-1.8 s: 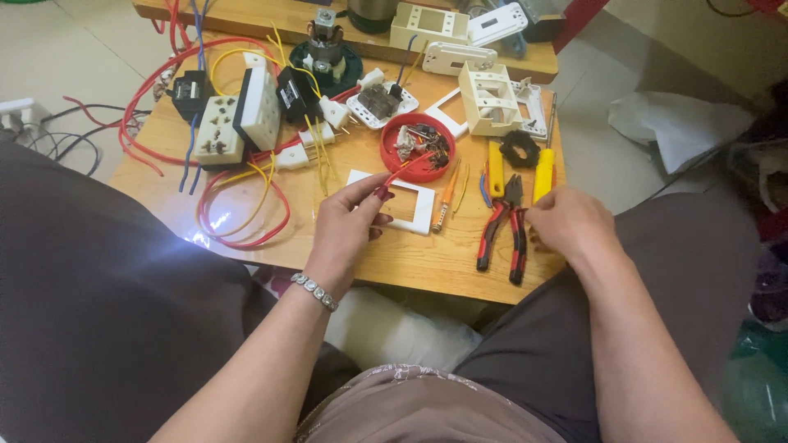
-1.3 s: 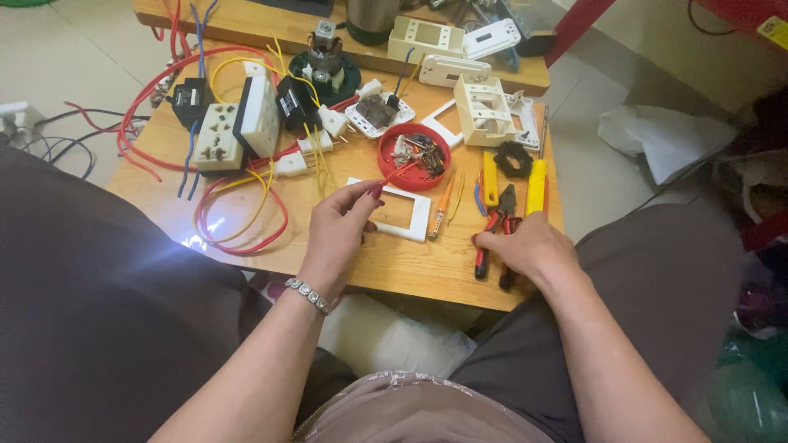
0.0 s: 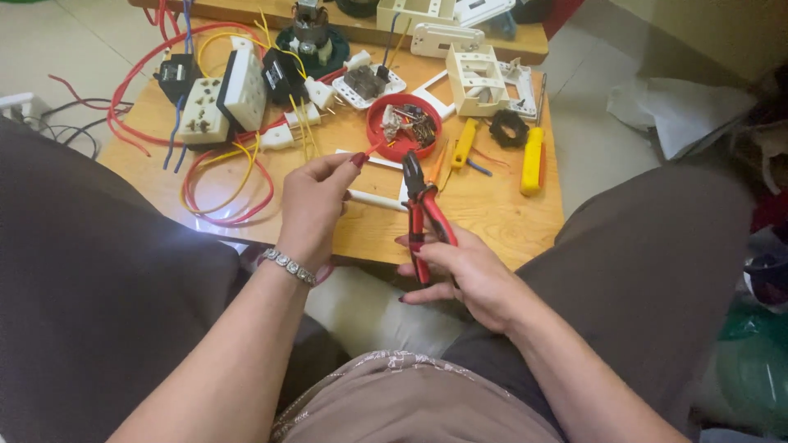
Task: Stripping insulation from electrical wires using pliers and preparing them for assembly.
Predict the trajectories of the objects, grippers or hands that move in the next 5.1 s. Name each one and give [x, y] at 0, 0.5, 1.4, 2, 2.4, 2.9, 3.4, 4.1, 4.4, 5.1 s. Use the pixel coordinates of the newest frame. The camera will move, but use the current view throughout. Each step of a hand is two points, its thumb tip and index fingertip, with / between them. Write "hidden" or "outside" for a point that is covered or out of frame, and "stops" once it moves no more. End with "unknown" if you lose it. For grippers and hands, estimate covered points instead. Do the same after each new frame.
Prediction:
red and black pliers: [422, 209] [405, 200] [404, 195] [405, 197] [409, 198] [462, 219] [441, 177] [428, 159] stops
bunch of short red wires: [371, 150] [370, 148] [372, 148] [374, 162] [376, 163] [431, 180] [412, 130] [400, 113] stops
left hand: [358, 164]/[355, 163] [359, 156]/[356, 150] [365, 156]/[361, 149] [358, 157]/[359, 155] [364, 158]/[360, 156] [424, 169]/[417, 165] [408, 139]/[403, 134] [395, 119]/[393, 116] stops
right hand: [416, 248]/[412, 224] [396, 242]/[401, 213] [396, 234]/[400, 203] [395, 233]/[399, 207] [402, 235]/[404, 209] [451, 257]/[453, 233] [440, 208]/[427, 202] [420, 179]/[418, 175] [421, 176]/[416, 171] [419, 178]/[417, 178]

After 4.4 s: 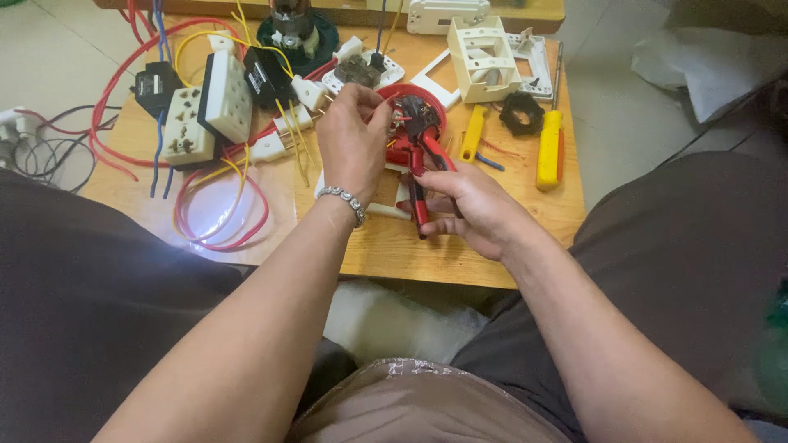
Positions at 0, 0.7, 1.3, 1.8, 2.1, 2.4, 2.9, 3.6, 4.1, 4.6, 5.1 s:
red and black pliers: [424, 154] [421, 159] [428, 159] [427, 163] [426, 166] [422, 167] [415, 167] [417, 162] stops
bunch of short red wires: [390, 105] [390, 105] [397, 107] [395, 108] [394, 109] [390, 109] [386, 112] [366, 112] [377, 109] [391, 112] [394, 118]
left hand: [385, 109]/[383, 105] [384, 110]/[380, 106] [392, 113]/[389, 107] [389, 114]/[387, 110] [389, 117]/[387, 113] [384, 119]/[381, 116] [382, 121]/[378, 118] [360, 122]/[363, 119] [373, 112]/[378, 109] [388, 122]/[388, 123] [392, 128]/[391, 130]
right hand: [412, 175]/[411, 166] [410, 177]/[413, 172] [417, 174]/[421, 163] [423, 185]/[418, 182] [416, 182]/[416, 180] [412, 188]/[413, 181] [410, 168]/[401, 175] [414, 166]/[404, 169] stops

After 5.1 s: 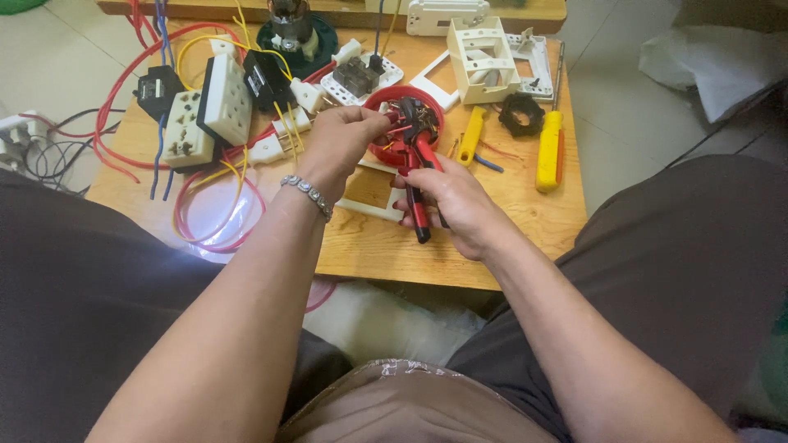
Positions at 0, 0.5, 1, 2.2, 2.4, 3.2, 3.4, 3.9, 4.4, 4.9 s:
red and black pliers: [416, 160] [417, 166] [417, 165] [426, 174] [416, 179] [399, 192] stops
bunch of short red wires: [390, 116] [392, 123] [391, 131] [334, 144] [335, 135] [338, 134] [343, 139] [350, 140] stops
left hand: [389, 126]/[388, 128] [387, 133]/[390, 134] [390, 136]/[391, 140] [334, 154]/[333, 152] [334, 141]/[335, 137] [343, 146]/[330, 138] [349, 148]/[333, 143] [355, 153]/[341, 146] stops
right hand: [408, 174]/[401, 164] [407, 177]/[402, 173] [410, 174]/[408, 173] [423, 181]/[415, 167] [412, 190]/[406, 164] [384, 225]/[386, 192] [386, 227]/[387, 191] [379, 236]/[385, 216] [382, 238]/[389, 226] [392, 238]/[394, 223]

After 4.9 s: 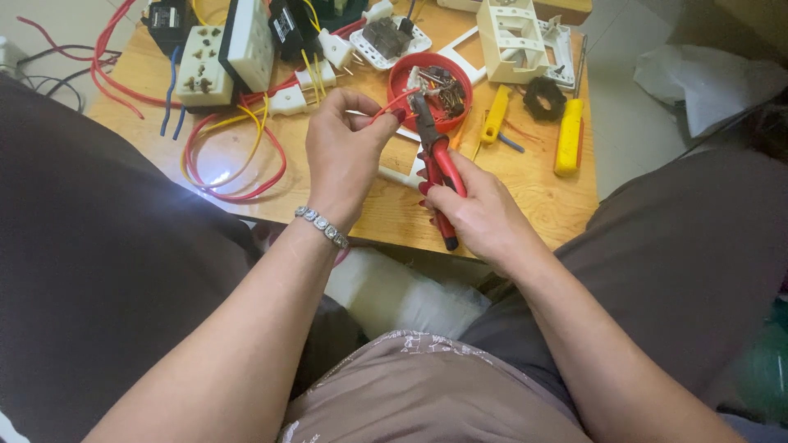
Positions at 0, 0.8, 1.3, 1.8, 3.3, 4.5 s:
bunch of short red wires: [388, 107] [392, 118] [390, 116] [388, 116] [397, 114] [393, 125]
left hand: [390, 121]/[377, 111] [402, 130]/[404, 116] [399, 126]/[403, 120] [397, 125]/[400, 125] [396, 127]/[403, 142] [395, 138]/[399, 151]

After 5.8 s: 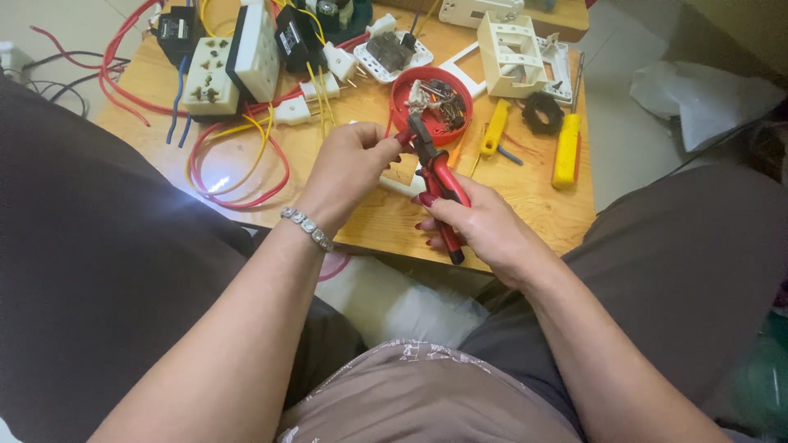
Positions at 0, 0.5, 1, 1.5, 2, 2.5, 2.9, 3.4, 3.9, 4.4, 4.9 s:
red and black pliers: [437, 176] [439, 179] [438, 179] [438, 180] [438, 182] [437, 182] [440, 181] [443, 203] [450, 227] [424, 216] [411, 223]
bunch of short red wires: [394, 130] [396, 134] [394, 137] [393, 135] [394, 136] [395, 132] [386, 127] [387, 139] [390, 119] [374, 129] [360, 120]
left hand: [400, 147]/[400, 157] [395, 150]/[400, 148] [394, 146]/[399, 138] [397, 146]/[399, 138] [394, 144]/[398, 142] [396, 143]/[397, 140] [382, 137]/[387, 132] [384, 144]/[388, 139] [384, 131]/[394, 119] [358, 99]/[369, 115] [365, 120]/[336, 104]
right hand: [426, 205]/[422, 192] [428, 207]/[423, 194] [426, 206]/[422, 194] [425, 206]/[422, 194] [426, 205]/[422, 193] [423, 201]/[417, 192] [431, 200]/[423, 195] [446, 215]/[427, 211] [455, 243]/[428, 244] [429, 241]/[400, 231] [420, 247]/[393, 231]

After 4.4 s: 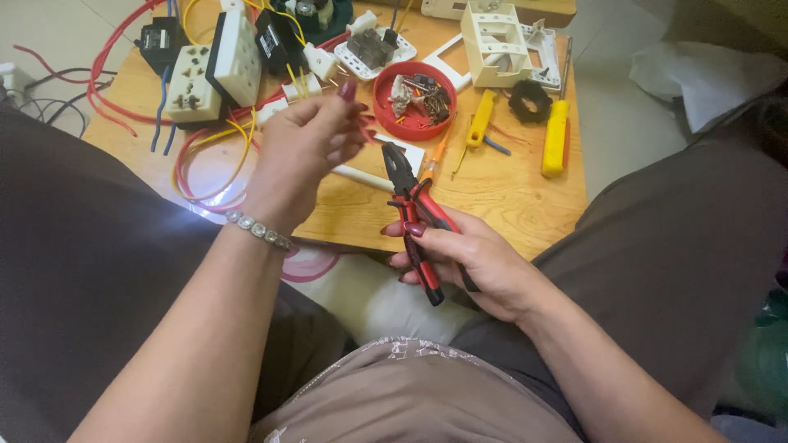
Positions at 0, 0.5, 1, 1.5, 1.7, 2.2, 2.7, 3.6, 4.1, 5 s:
red and black pliers: [416, 210] [404, 218] [407, 218] [404, 219] [400, 217] [389, 213] [378, 213] [382, 205] [394, 205] [378, 217]
bunch of short red wires: [362, 126] [350, 117] [352, 118] [350, 113] [346, 113] [336, 113] [329, 111] [335, 100] [342, 106] [325, 114]
left hand: [343, 96]/[357, 112] [354, 117]/[327, 103] [374, 130]/[364, 121] [365, 130]/[362, 120] [357, 129]/[356, 115] [340, 126]/[342, 114] [330, 121]/[334, 117] [341, 103]/[343, 106] [354, 108]/[365, 109] [328, 113]/[345, 115]
right hand: [421, 235]/[394, 227] [413, 241]/[387, 227] [400, 237]/[393, 224] [398, 237]/[388, 227] [395, 234]/[383, 231] [391, 220]/[378, 221] [377, 225]/[366, 226] [382, 218]/[370, 216] [395, 211]/[382, 212] [368, 233]/[364, 238]

